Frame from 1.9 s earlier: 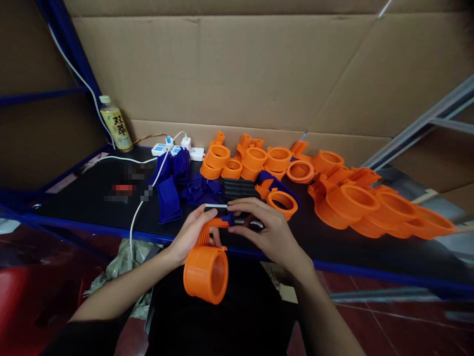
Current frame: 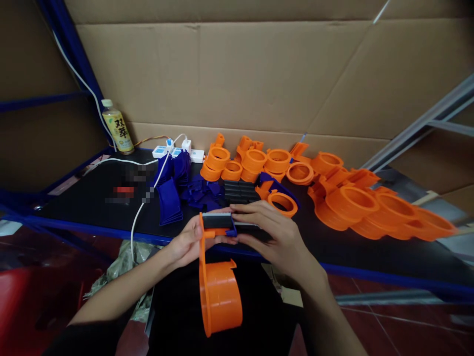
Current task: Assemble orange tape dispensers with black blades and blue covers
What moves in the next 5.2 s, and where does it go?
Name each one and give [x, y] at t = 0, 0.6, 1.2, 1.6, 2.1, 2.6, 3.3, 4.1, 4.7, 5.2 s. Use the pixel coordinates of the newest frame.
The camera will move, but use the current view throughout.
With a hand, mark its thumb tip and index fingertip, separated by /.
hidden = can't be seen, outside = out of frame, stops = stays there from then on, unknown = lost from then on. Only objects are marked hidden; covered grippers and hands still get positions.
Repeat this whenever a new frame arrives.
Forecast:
orange tape dispenser body: [217, 283] [209, 263] [199, 239] [192, 249] [194, 245] [206, 231] [218, 224] [224, 229] [216, 239] [215, 249]
small blue end clip: [232, 228] [217, 214] hidden hidden hidden hidden hidden hidden hidden hidden
blue dispenser cover: [181, 168] [181, 168] [181, 168] [181, 168] [173, 180] [220, 181] [217, 199] [217, 204] [236, 254] [238, 263]
left hand: [202, 224]/[228, 210] [203, 219]/[210, 203] [191, 201]/[211, 207] [186, 214]/[217, 222] [186, 211]/[215, 218] [189, 191]/[212, 197] [198, 198]/[205, 199] [202, 205]/[204, 193] [215, 259]/[215, 218] [218, 286]/[222, 227]
right hand: [237, 234]/[232, 219] [213, 272]/[212, 256] [233, 204]/[231, 222] [177, 182]/[192, 188] [175, 177]/[186, 184] [228, 176]/[233, 179] [219, 211]/[226, 196] [221, 214]/[225, 202] [232, 225]/[237, 223] [234, 235]/[237, 233]

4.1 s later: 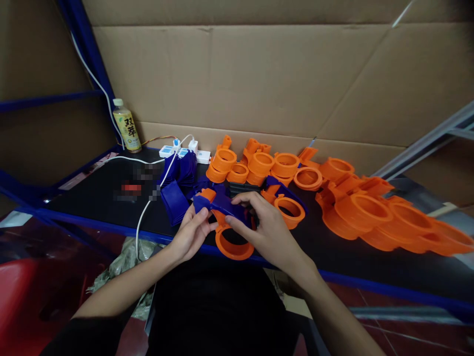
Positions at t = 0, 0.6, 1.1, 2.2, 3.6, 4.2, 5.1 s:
orange tape dispenser body: [230, 231] [223, 241] [222, 251] [292, 213] [316, 213] [321, 215] [321, 215]
blue dispenser cover: [224, 206] [243, 257] [247, 267] [283, 179] [311, 193] stops
orange tape dispenser body: [359, 212] [359, 212] [359, 212] [359, 212] [359, 212] [373, 208] [246, 232]
left hand: [209, 206]/[211, 194] [221, 261]/[221, 220] [223, 289]/[229, 229] [217, 215]/[220, 200] [227, 223]/[237, 221] [229, 225]/[238, 225] [216, 214]/[227, 198]
right hand: [228, 217]/[232, 204] [239, 228]/[244, 226] [241, 238]/[244, 236] [284, 233]/[297, 196] [308, 211]/[311, 203] [361, 208]/[371, 200] [273, 249]/[266, 241]

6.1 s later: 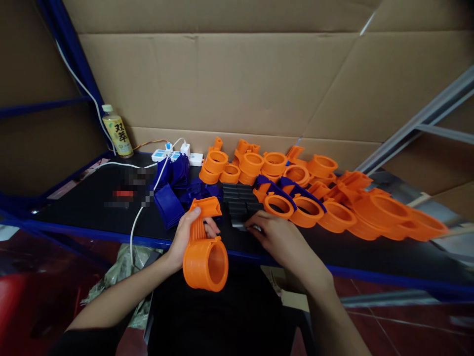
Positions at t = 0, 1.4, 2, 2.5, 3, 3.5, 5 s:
orange tape dispenser body: [204, 253] [218, 260] [216, 263] [217, 265] [214, 257] [213, 256] [214, 262]
serrated metal blade: [241, 226] [244, 216] [237, 219] [228, 215] [220, 205] [219, 203] [215, 207]
black blade holder strip: hidden hidden hidden hidden [242, 213] [239, 212] [213, 213]
left hand: [200, 205]/[213, 226] [226, 224]/[225, 221] [231, 230]/[228, 226] [231, 229]/[229, 225] [218, 211]/[222, 214] [215, 209]/[221, 214] [218, 218]/[220, 213]
right hand: [253, 225]/[246, 227] [254, 219]/[250, 219] [251, 221]/[247, 223] [241, 218]/[234, 217] [250, 206]/[245, 197] [242, 213]/[236, 208] [228, 226]/[218, 221]

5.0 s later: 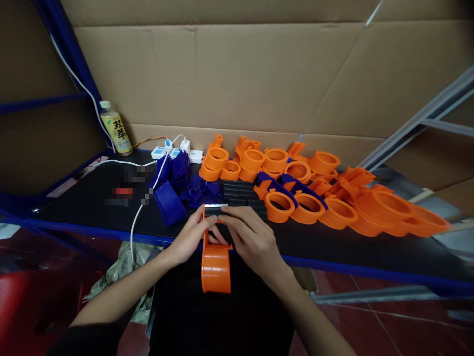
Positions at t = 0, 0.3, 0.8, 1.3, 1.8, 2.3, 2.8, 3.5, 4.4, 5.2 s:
orange tape dispenser body: [215, 259] [200, 251] [198, 250] [198, 251] [202, 254] [203, 257] [203, 260] [208, 267] [231, 267] [210, 256]
serrated metal blade: [216, 205] [201, 197] [197, 195] [197, 196] [201, 197] [205, 200] [209, 203] [211, 209] [216, 206] hidden
black blade holder strip: [213, 211] [204, 203] [201, 201] [201, 201] [205, 204] [209, 207] [213, 209] [210, 216] [218, 213] [200, 207]
small blue end clip: hidden hidden hidden [216, 198] [225, 206] [226, 211] [223, 212] [225, 220] [232, 214] [210, 209]
left hand: [219, 215]/[220, 211] [199, 203]/[215, 212] [194, 198]/[216, 211] [194, 198]/[216, 211] [199, 200]/[217, 211] [205, 202]/[213, 212] [209, 205]/[209, 213] [218, 222]/[218, 212] [209, 222]/[222, 204] [205, 216]/[209, 201]
right hand: [229, 223]/[218, 218] [238, 217]/[224, 209] [223, 221]/[217, 220] [214, 213]/[209, 207] [227, 209]/[224, 192] [231, 212]/[219, 203] [227, 221]/[221, 201] [229, 229]/[223, 214] [237, 223]/[229, 210] [224, 263]/[215, 245]

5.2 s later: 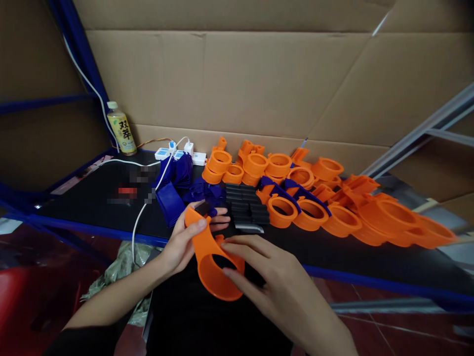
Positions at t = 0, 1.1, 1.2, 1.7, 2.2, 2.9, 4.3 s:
orange tape dispenser body: [212, 260] [208, 255] [209, 253] [225, 232] [229, 234] [231, 238] [218, 254]
serrated metal blade: hidden [209, 203] [210, 201] hidden hidden hidden [203, 248]
blue dispenser cover: [184, 169] [183, 169] [183, 166] [208, 186] [216, 204] [219, 209] [243, 265]
left hand: [208, 219]/[212, 204] [194, 202]/[217, 193] [195, 202]/[216, 193] [188, 199]/[201, 197] [192, 203]/[200, 197] [197, 208]/[198, 201] [230, 294]/[222, 228]
right hand: [226, 267]/[218, 249] [186, 158]/[187, 146] [189, 153]/[189, 140] [213, 183]/[208, 181] [217, 217]/[216, 199] [220, 221]/[222, 207] [236, 239]/[240, 236]

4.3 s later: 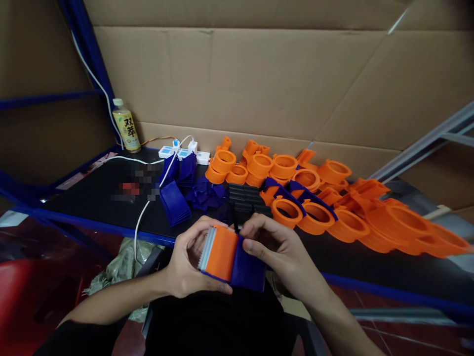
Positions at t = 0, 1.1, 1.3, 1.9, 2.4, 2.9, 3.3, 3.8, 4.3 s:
orange tape dispenser body: [221, 254] [301, 206] [313, 200] [306, 198] stops
blue dispenser cover: [248, 267] [290, 177] [305, 175] [299, 176] [301, 177] [305, 180] stops
orange tape dispenser body: [347, 224] [347, 224] [347, 224] [347, 224] [347, 224] [350, 225] [356, 216] [339, 207] [220, 261]
left hand: [234, 296]/[227, 228] [215, 221]/[215, 199] [217, 221]/[222, 206] [222, 222]/[231, 218] [222, 223]/[231, 219] [225, 225]/[233, 223] [225, 224]/[234, 224] [226, 227]/[237, 218] [215, 212]/[228, 217]
right hand: [241, 240]/[245, 237] [290, 218]/[317, 183] [304, 199]/[328, 178] [296, 199]/[321, 178] [301, 202]/[327, 178] [350, 234]/[353, 223] [352, 228]/[352, 220] [336, 254]/[342, 235] [260, 239]/[251, 234]

